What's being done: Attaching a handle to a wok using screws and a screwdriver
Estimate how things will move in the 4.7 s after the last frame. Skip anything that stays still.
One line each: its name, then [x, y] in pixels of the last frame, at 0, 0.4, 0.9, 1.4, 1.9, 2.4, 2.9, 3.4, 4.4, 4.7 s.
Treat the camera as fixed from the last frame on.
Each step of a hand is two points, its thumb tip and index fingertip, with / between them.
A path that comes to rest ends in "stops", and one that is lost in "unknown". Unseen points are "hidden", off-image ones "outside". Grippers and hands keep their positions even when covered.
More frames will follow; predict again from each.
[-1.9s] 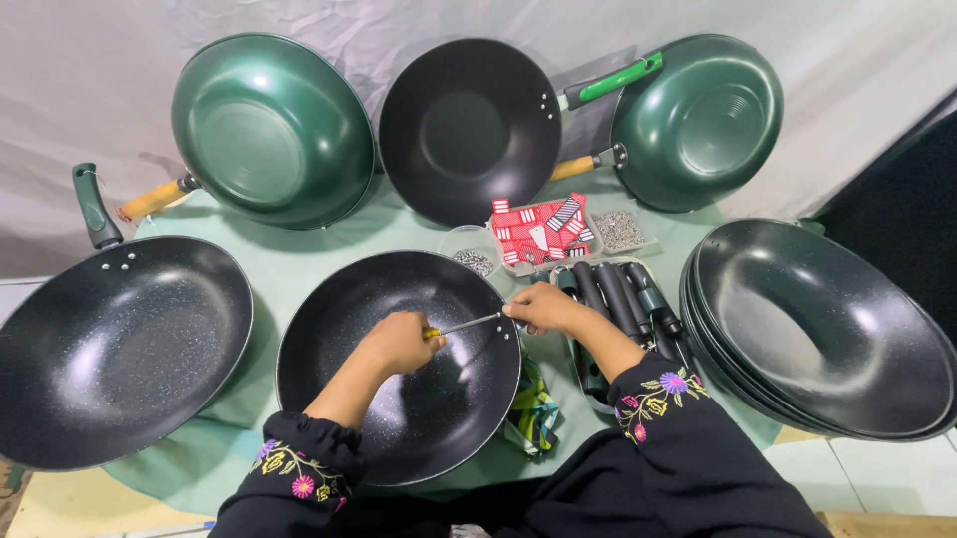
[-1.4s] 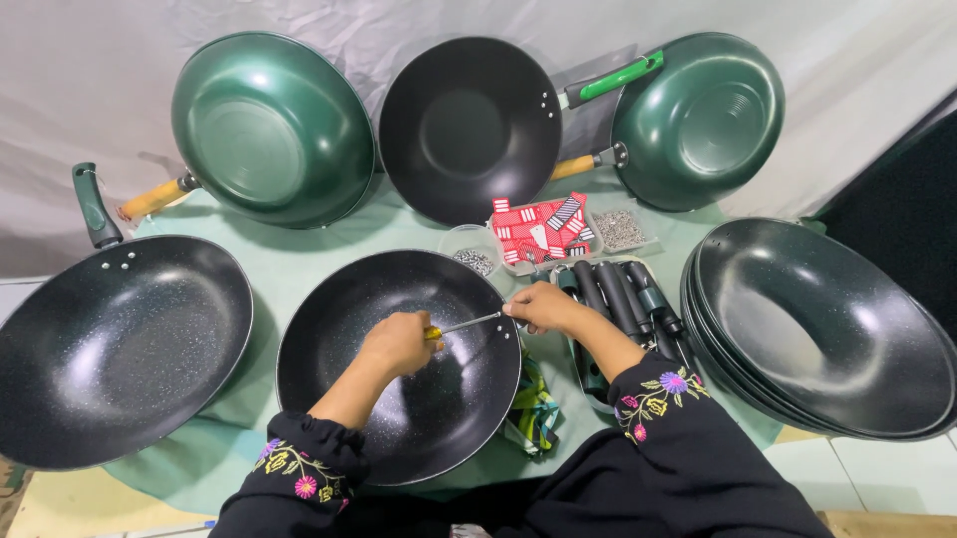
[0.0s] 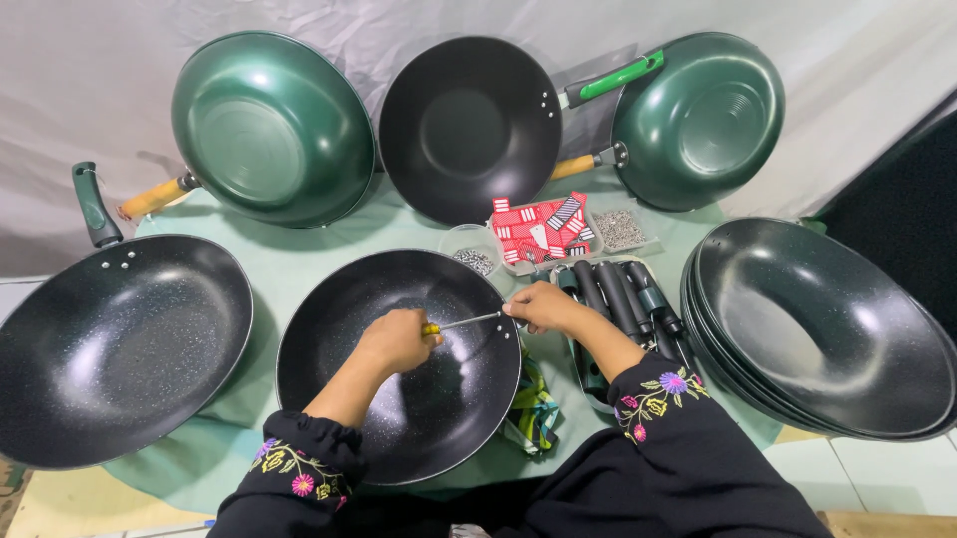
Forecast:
left hand: [435, 342]/[423, 332] [433, 346]/[424, 330] [433, 344]/[425, 333] [432, 348]/[424, 335] [433, 351]/[424, 337] [431, 360]/[423, 347] stops

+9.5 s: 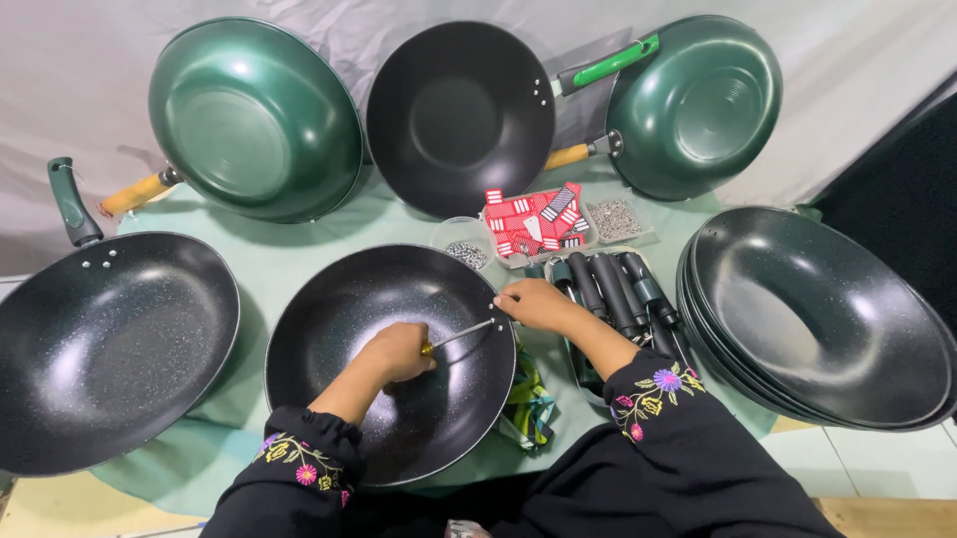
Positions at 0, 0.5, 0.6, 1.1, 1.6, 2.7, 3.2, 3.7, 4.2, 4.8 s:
left hand: [432, 365]/[421, 346] [435, 348]/[419, 349] [432, 348]/[419, 350] [435, 350]/[419, 348] [432, 350]/[419, 347] [431, 360]/[416, 347] [426, 362]/[418, 350] [427, 366]/[419, 353] [429, 371]/[416, 366] [428, 366]/[413, 359]

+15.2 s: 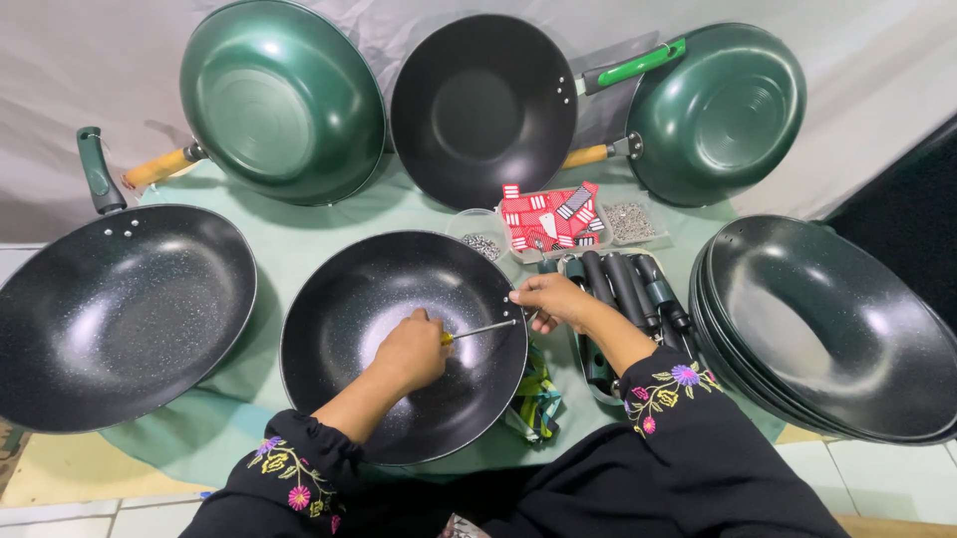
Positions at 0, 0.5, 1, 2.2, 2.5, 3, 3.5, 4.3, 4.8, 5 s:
yellow-handled screwdriver: [458, 335] [456, 330] [448, 309] stops
left hand: [445, 353]/[435, 335] [441, 348]/[432, 328] [437, 329]/[425, 307] [439, 328]/[427, 315] [441, 331]/[429, 315] [438, 336]/[427, 324] [438, 334]/[426, 315] stops

